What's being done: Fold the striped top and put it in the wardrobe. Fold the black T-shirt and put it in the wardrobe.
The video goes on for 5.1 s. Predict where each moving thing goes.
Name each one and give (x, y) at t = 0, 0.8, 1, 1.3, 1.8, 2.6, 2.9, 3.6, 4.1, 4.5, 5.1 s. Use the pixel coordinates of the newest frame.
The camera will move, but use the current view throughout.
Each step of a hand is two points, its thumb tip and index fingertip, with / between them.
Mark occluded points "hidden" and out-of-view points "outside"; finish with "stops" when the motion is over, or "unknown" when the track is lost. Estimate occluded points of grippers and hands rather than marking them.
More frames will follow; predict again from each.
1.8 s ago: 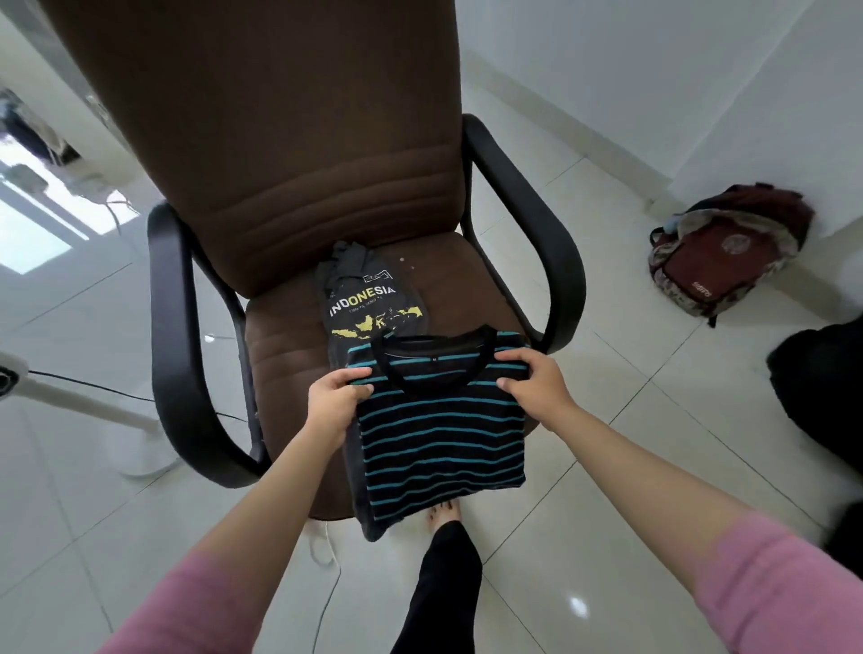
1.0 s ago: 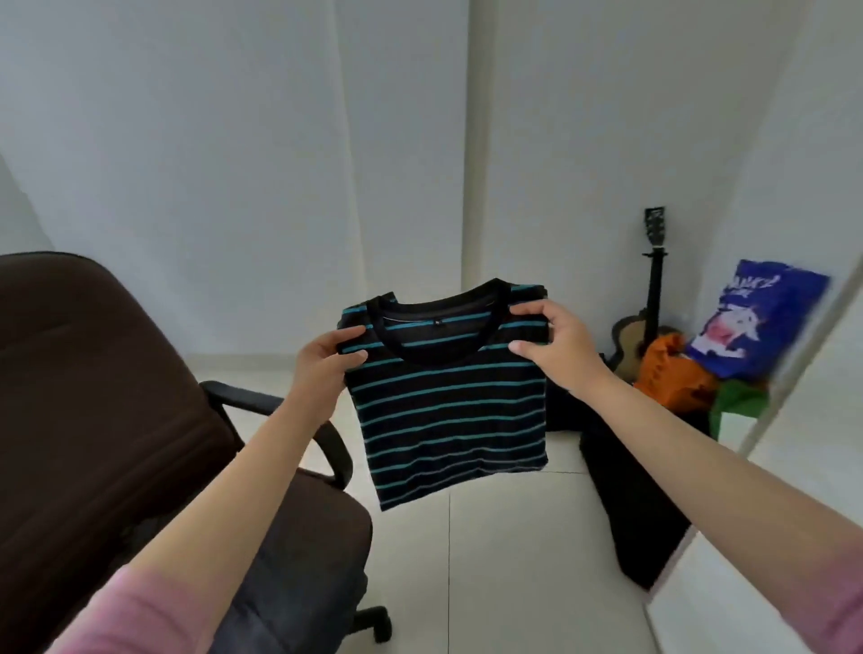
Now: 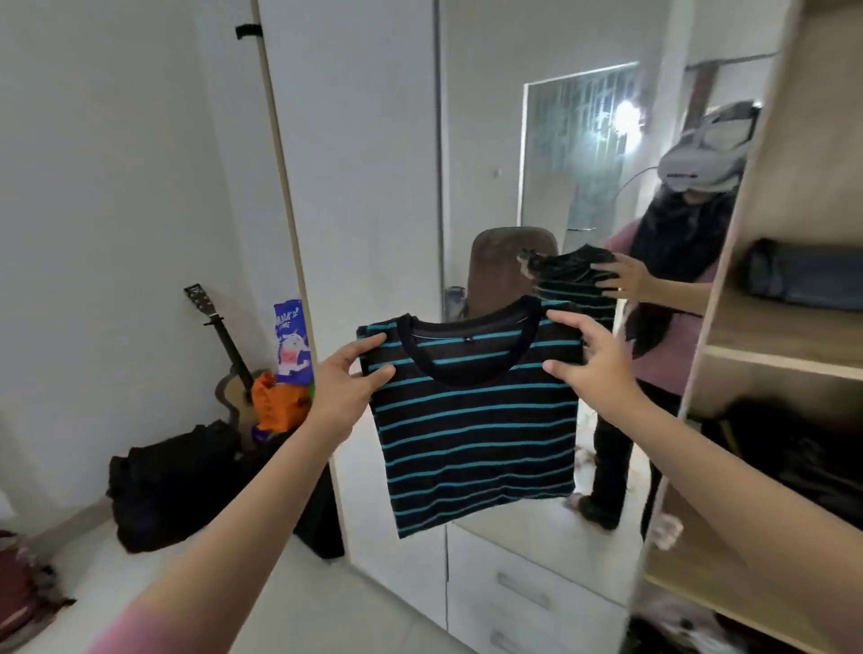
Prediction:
black top with blue stripes: (475, 415) outside outside outside (854, 327) (850, 326) outside outside hidden hidden hidden
left hand: (393, 368)/(386, 339) (861, 185)/outside (857, 167)/outside (807, 219)/(802, 193) (852, 327)/(814, 310) (845, 333)/(802, 310) (839, 335)/(799, 328) (409, 556)/(384, 537) outside unknown
right hand: (541, 366)/(545, 316) outside outside outside outside outside outside (477, 517)/(475, 483) outside outside outside

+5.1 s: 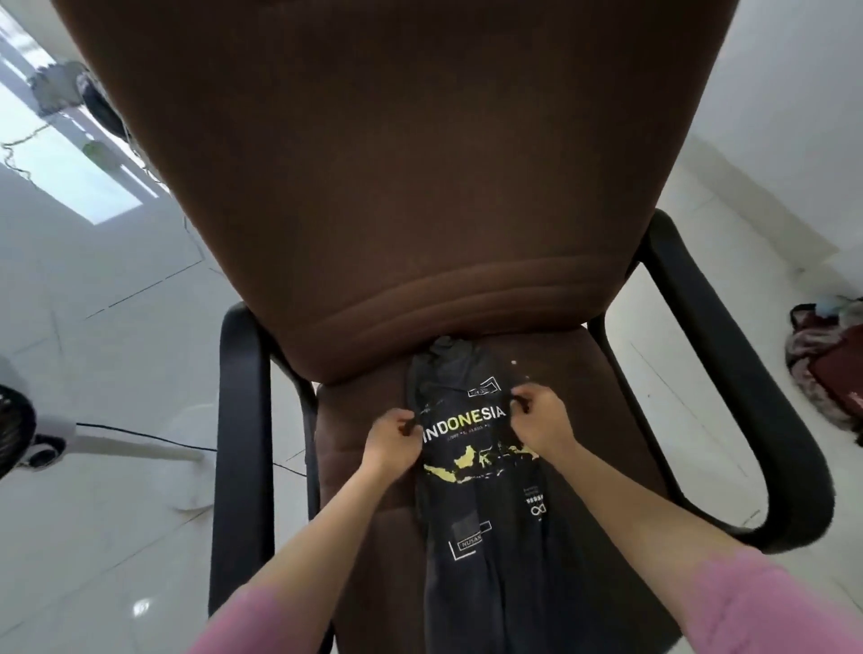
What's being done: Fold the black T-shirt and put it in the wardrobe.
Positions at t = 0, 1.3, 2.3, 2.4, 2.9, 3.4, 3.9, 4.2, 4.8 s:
black Indonesia T-shirt: (488, 506) (493, 566) (502, 548) (504, 547) (524, 540) outside hidden hidden hidden
left hand: (420, 428)/(413, 419) (439, 550)/(447, 506) (441, 454)/(427, 435) (433, 443)/(414, 433) (431, 411)/(403, 395) (288, 638)/outside unknown
right hand: (514, 406)/(511, 396) (521, 538)/(511, 530) (530, 412)/(542, 412) (539, 404)/(553, 407) (607, 357)/(625, 352) unknown

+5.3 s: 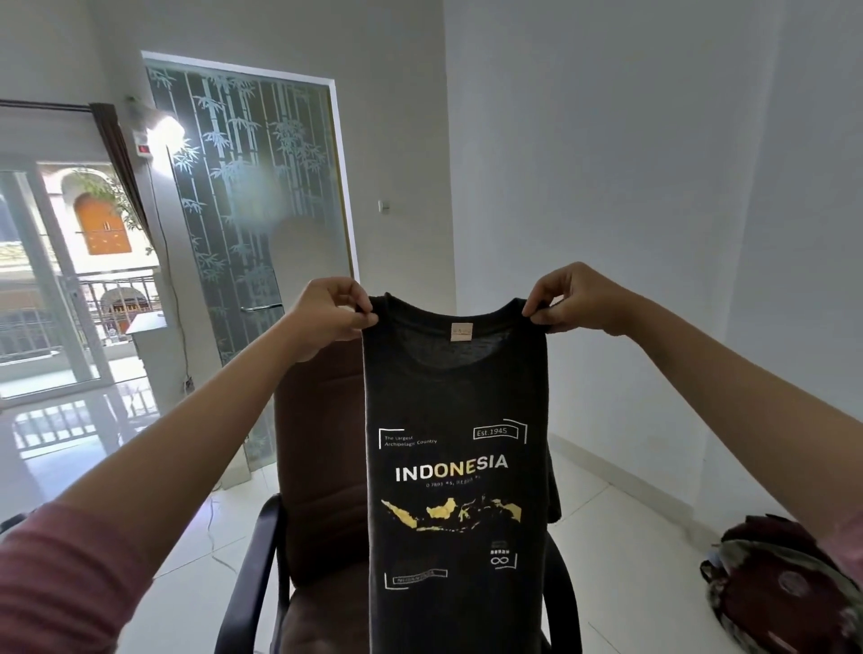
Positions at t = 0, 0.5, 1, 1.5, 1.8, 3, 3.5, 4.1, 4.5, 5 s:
black Indonesia T-shirt: (457, 492) (453, 482) (434, 488) (433, 504) (436, 503) (435, 462) (449, 486) (437, 520) (428, 525) (429, 515)
left hand: (374, 321)/(365, 314) (358, 327)/(344, 319) (345, 343)/(338, 335) (334, 350)/(329, 352) (332, 349)/(330, 351) (319, 319)/(333, 307) (344, 344)/(333, 335) (343, 367)/(334, 352) (334, 371)/(340, 356) (337, 370)/(338, 360)
right hand: (537, 319)/(528, 318) (510, 329)/(521, 316) (494, 335)/(501, 327) (500, 338)/(495, 334) (507, 337)/(485, 332) (515, 300)/(504, 297) (503, 328)/(533, 315) (496, 347)/(517, 322) (480, 345)/(485, 331) (478, 356)/(485, 342)

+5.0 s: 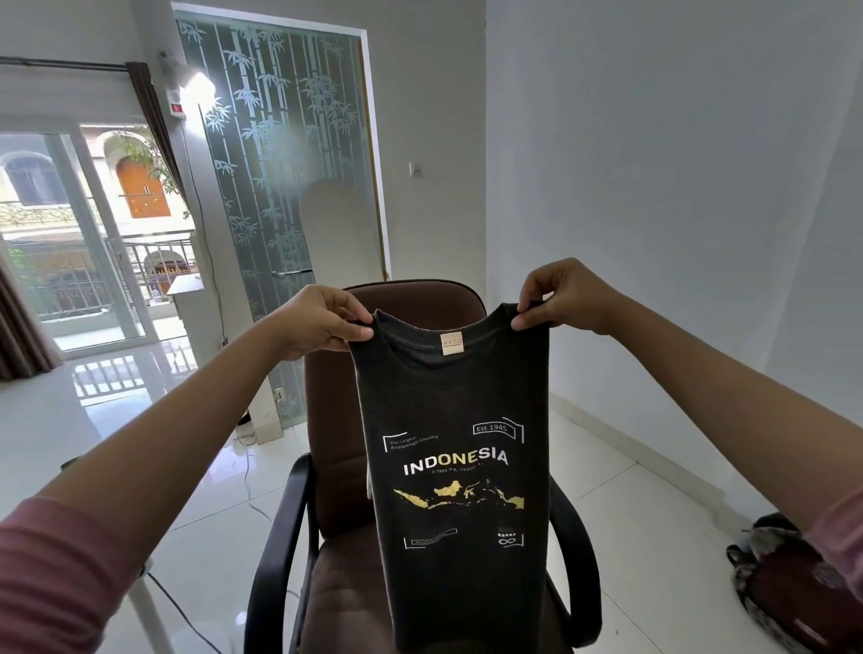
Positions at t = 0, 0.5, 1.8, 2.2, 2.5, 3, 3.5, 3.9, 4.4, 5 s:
black Indonesia T-shirt: (458, 488) (461, 493) (451, 487) (452, 499) (447, 494) (413, 426) (403, 377) (430, 477) outside outside
left hand: (367, 337)/(368, 327) (365, 332)/(364, 319) (358, 331)/(364, 319) (360, 336)/(371, 328) (351, 344)/(361, 332) (361, 320)/(358, 308) (361, 316)/(351, 305) (382, 445)/(372, 426) outside (388, 611)/(393, 593)
right hand: (516, 328)/(524, 313) (525, 327)/(520, 319) (514, 309)/(510, 306) (507, 326)/(502, 318) (491, 328)/(491, 322) (452, 304)/(447, 296) (437, 302)/(435, 293) (466, 417)/(465, 410) outside (487, 592)/(486, 586)

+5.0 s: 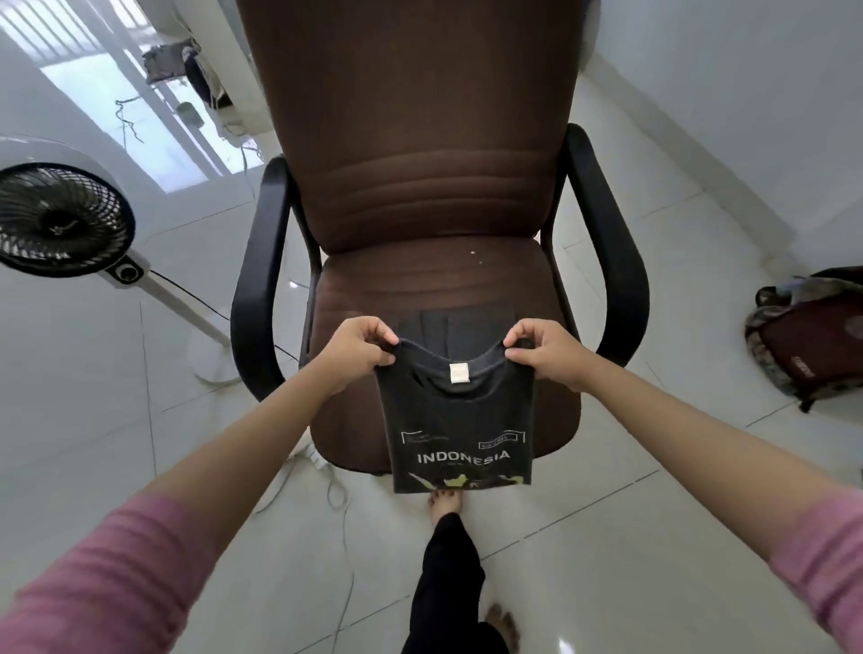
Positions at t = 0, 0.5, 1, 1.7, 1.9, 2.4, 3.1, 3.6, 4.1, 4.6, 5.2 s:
black Indonesia T-shirt: (457, 411) (458, 391) (458, 385) (453, 381) (454, 383) (517, 367) hidden hidden hidden hidden hidden
left hand: (387, 362)/(391, 348) (404, 320)/(398, 310) (400, 321)/(380, 317) (405, 355)/(411, 344) (402, 353)/(408, 341) (430, 355)/(457, 310) unknown
right hand: (507, 352)/(507, 348) (494, 317)/(505, 305) (498, 316)/(517, 308) (488, 350)/(485, 341) (493, 349)/(487, 326) (590, 389)/(610, 331) unknown

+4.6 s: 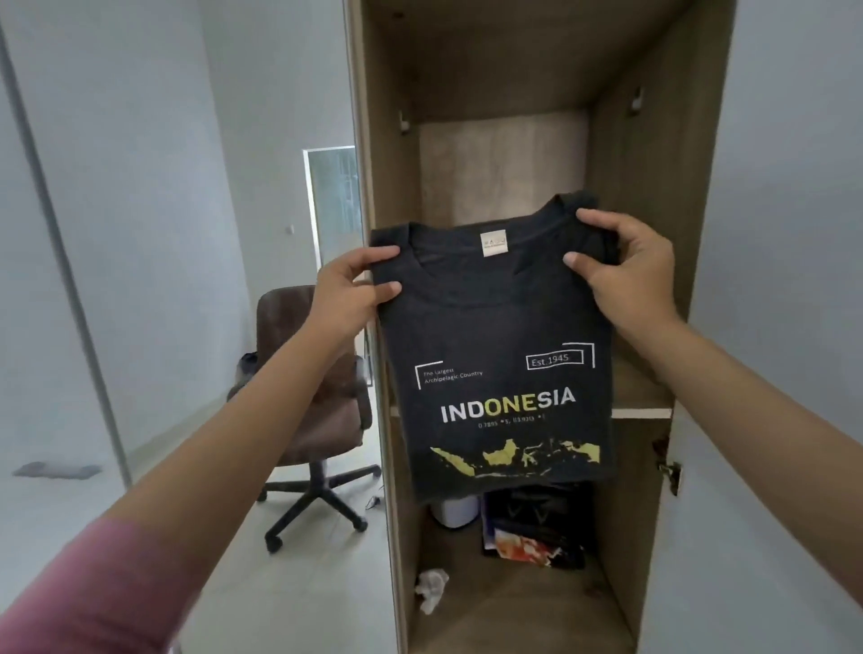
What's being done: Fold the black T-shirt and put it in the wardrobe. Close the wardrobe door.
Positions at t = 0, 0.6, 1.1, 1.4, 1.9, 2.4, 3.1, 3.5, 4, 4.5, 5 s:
black Indonesia T-shirt: (499, 353) (527, 285) (517, 323) (512, 358) (502, 348) (505, 346) (506, 352) stops
left hand: (399, 288)/(399, 253) (450, 212)/(452, 182) (452, 263)/(452, 241) (488, 296)/(475, 287) (493, 401)/(493, 359) (450, 384)/(483, 361) (501, 372)/(500, 353) (488, 389)/(474, 363) (534, 509)/(509, 456) outside/(860, 633) outside
right hand: (564, 254)/(576, 213) (582, 188)/(597, 153) (549, 238)/(556, 215) (523, 291)/(528, 279) (533, 378)/(525, 361) (564, 380)/(549, 363) (514, 364)/(506, 351) (536, 381)/(538, 360) (590, 496)/(616, 442) outside unknown

